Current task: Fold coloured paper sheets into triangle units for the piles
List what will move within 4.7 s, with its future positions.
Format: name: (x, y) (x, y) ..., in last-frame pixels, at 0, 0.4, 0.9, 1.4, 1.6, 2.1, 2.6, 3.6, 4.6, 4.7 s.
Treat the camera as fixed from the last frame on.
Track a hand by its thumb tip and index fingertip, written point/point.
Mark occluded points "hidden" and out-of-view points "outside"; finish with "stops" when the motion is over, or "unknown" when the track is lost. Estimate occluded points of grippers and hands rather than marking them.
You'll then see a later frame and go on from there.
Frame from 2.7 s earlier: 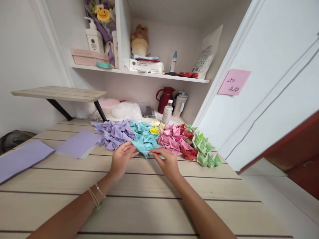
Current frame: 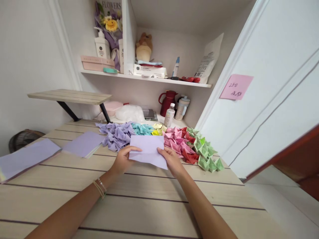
purple paper sheet: (148, 150) (144, 143) (142, 146) (143, 143) (144, 143) (148, 147) (144, 147) (148, 159) (147, 156) (146, 156)
left hand: (142, 159)/(140, 150) (137, 148)/(126, 138) (142, 155)/(141, 150) (141, 151)/(132, 137) (142, 152)/(142, 154) (144, 157)/(144, 150) (142, 151)/(139, 145) (145, 156)/(144, 151) (142, 151)/(143, 150) (141, 149)/(144, 150)
right hand: (160, 149)/(156, 151) (156, 151)/(162, 139) (152, 160)/(151, 150) (152, 155)/(152, 154) (150, 156)/(152, 157) (153, 157)/(153, 157) (152, 155)/(152, 148) (150, 161)/(149, 151) (155, 154)/(155, 154) (155, 154)/(155, 154)

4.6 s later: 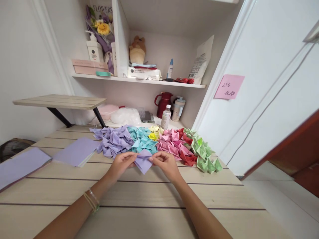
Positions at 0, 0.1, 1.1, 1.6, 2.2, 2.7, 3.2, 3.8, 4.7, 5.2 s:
left hand: (138, 157)/(140, 156) (136, 155)/(140, 156) (140, 163)/(138, 150) (139, 161)/(139, 153) (139, 160)/(139, 151) (139, 165)/(141, 154) (139, 161)/(140, 160) (139, 162)/(140, 155) (137, 156)/(136, 162) (140, 160)/(142, 168)
right hand: (151, 160)/(152, 159) (151, 159)/(151, 159) (148, 161)/(146, 154) (147, 166)/(147, 155) (148, 164)/(143, 156) (150, 163)/(145, 153) (148, 161)/(148, 160) (147, 164)/(146, 156) (146, 164)/(145, 158) (146, 164)/(147, 162)

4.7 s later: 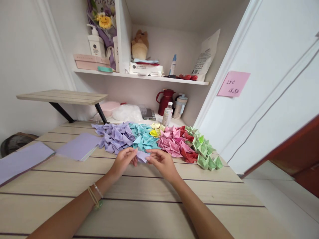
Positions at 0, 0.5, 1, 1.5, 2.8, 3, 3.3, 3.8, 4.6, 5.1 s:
purple paper sheet: (143, 156) (143, 161) (144, 162) (144, 161) (147, 156) (146, 158) (143, 163) (141, 162) (141, 154) (146, 149)
left hand: (138, 151)/(137, 157) (141, 155)/(143, 163) (143, 162)/(146, 165) (143, 162)/(145, 163) (143, 161)/(144, 156) (143, 163)/(145, 160) (143, 160)/(144, 160) (140, 154)/(140, 157) (143, 158)/(141, 156) (142, 156)/(141, 152)
right hand: (147, 159)/(146, 153) (147, 159)/(149, 157) (148, 159)/(151, 160) (148, 163)/(147, 156) (151, 155)/(148, 153) (149, 157)/(149, 154) (147, 160)/(144, 159) (147, 163)/(144, 164) (146, 159)/(147, 158) (152, 153)/(151, 150)

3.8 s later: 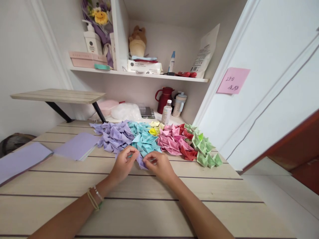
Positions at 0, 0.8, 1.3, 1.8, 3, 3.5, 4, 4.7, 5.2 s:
purple paper sheet: (141, 161) (140, 153) (145, 147) (94, 128) hidden hidden hidden hidden hidden
purple paper sheet: (22, 161) (22, 161) (22, 161) (22, 161) (146, 146) (144, 144) (146, 144) (141, 144) (138, 144)
right hand: (146, 161)/(143, 162) (146, 158)/(146, 157) (151, 152)/(150, 149) (91, 131)/(93, 124) (153, 151)/(148, 148) (154, 152)/(156, 151) (158, 147)/(162, 138) (145, 165)/(151, 141) (150, 158)/(151, 154)

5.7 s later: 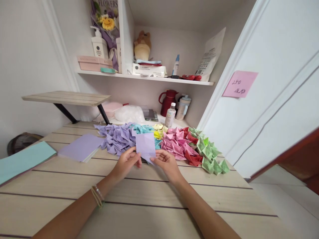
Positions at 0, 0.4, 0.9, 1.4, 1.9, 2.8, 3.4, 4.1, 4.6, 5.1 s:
purple paper sheet: (146, 146) (147, 153) (146, 151) (149, 157) (148, 157) (144, 164) (149, 161) (146, 158) stops
left hand: (142, 155)/(142, 153) (142, 159)/(142, 148) (143, 156)/(140, 146) (143, 157)/(142, 158) (142, 156)/(142, 156) (140, 155)/(140, 154) (142, 158)/(142, 156) (143, 159)/(143, 154) (144, 161)/(145, 154) (142, 163)/(146, 154)
right hand: (152, 160)/(153, 154) (153, 164)/(152, 153) (155, 156)/(156, 146) (154, 158)/(153, 157) (154, 158)/(151, 156) (151, 165)/(151, 162) (155, 157)/(158, 155) (154, 159)/(152, 155) (148, 165)/(147, 159) (153, 162)/(148, 154)

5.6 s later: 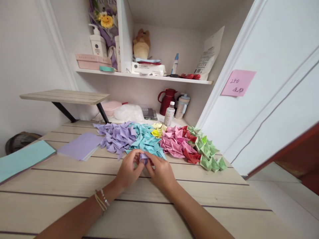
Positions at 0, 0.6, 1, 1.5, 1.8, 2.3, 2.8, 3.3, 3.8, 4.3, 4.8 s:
left hand: (143, 161)/(145, 154) (143, 159)/(144, 154) (142, 156)/(143, 154) (145, 161)/(146, 155) (143, 158)/(144, 157) (143, 159)/(145, 154) (142, 158)/(145, 155) (142, 162)/(146, 153) (144, 157)/(144, 151) (145, 159)/(146, 163) (141, 155)/(143, 155)
right hand: (149, 163)/(144, 153) (154, 156)/(152, 154) (151, 156)/(151, 156) (149, 159)/(147, 154) (149, 161)/(146, 157) (152, 158)/(147, 153) (151, 160)/(147, 153) (150, 159)/(149, 149) (152, 161)/(148, 151) (150, 160)/(148, 160) (146, 164)/(143, 164)

